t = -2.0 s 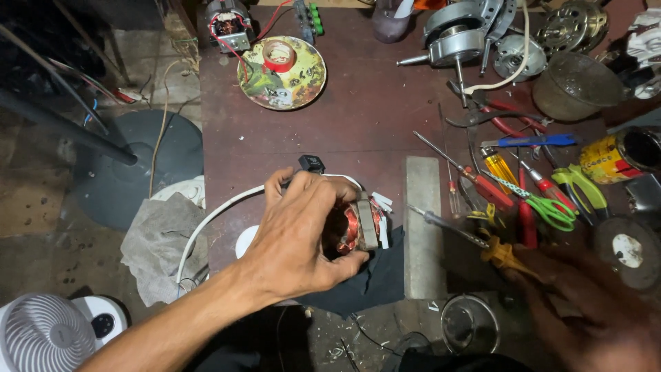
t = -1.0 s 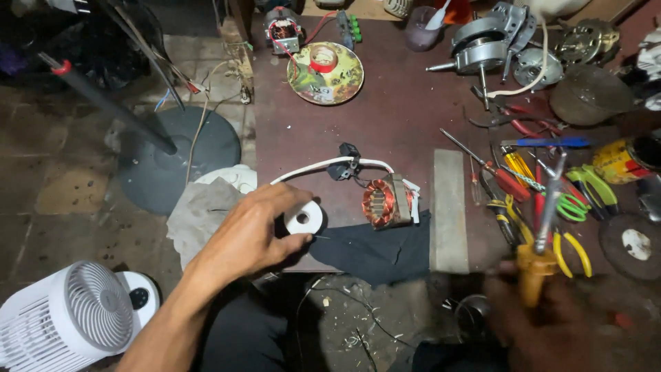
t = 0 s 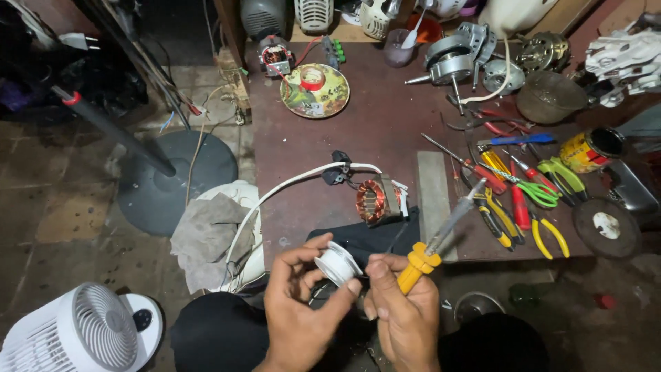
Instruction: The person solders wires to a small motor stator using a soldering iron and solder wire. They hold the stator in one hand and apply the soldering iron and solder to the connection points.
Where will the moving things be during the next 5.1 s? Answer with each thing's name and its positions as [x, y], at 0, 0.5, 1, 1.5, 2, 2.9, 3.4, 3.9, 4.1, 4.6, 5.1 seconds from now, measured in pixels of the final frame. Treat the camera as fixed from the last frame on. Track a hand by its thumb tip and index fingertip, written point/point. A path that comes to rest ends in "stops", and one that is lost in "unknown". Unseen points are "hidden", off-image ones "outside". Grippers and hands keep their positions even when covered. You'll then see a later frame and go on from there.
yellow-handled soldering iron: [427, 254] [476, 249] [475, 232] [464, 255] [460, 247] [450, 233] [445, 244] [451, 238] stops
white spool of solder wire: [338, 265] [347, 264] [336, 204] [336, 168] [347, 161] [348, 165] [353, 171] [356, 169] stops
left hand: [353, 284]/[320, 258] [362, 284]/[343, 259] [356, 222]/[335, 189] [351, 193]/[325, 151] [364, 186]/[340, 146] [363, 189]/[343, 153] [364, 193]/[347, 155] [357, 187]/[352, 153] [357, 187]/[352, 152] [359, 183]/[352, 153] [362, 184]/[354, 154]
right hand: [377, 265]/[373, 260] [423, 247]/[416, 245] [466, 259]/[459, 245] [477, 286]/[468, 263] [472, 278]/[480, 257] [468, 261]/[468, 243] [460, 277]/[461, 255] [465, 272]/[468, 252] [462, 269]/[467, 252] stops

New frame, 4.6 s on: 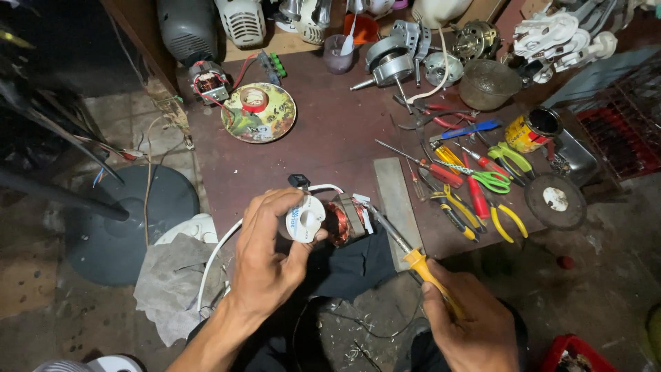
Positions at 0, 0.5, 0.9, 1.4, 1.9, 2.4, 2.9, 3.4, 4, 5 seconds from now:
left hand: [312, 230]/[299, 200] [315, 231]/[301, 200] [320, 232]/[303, 200] stops

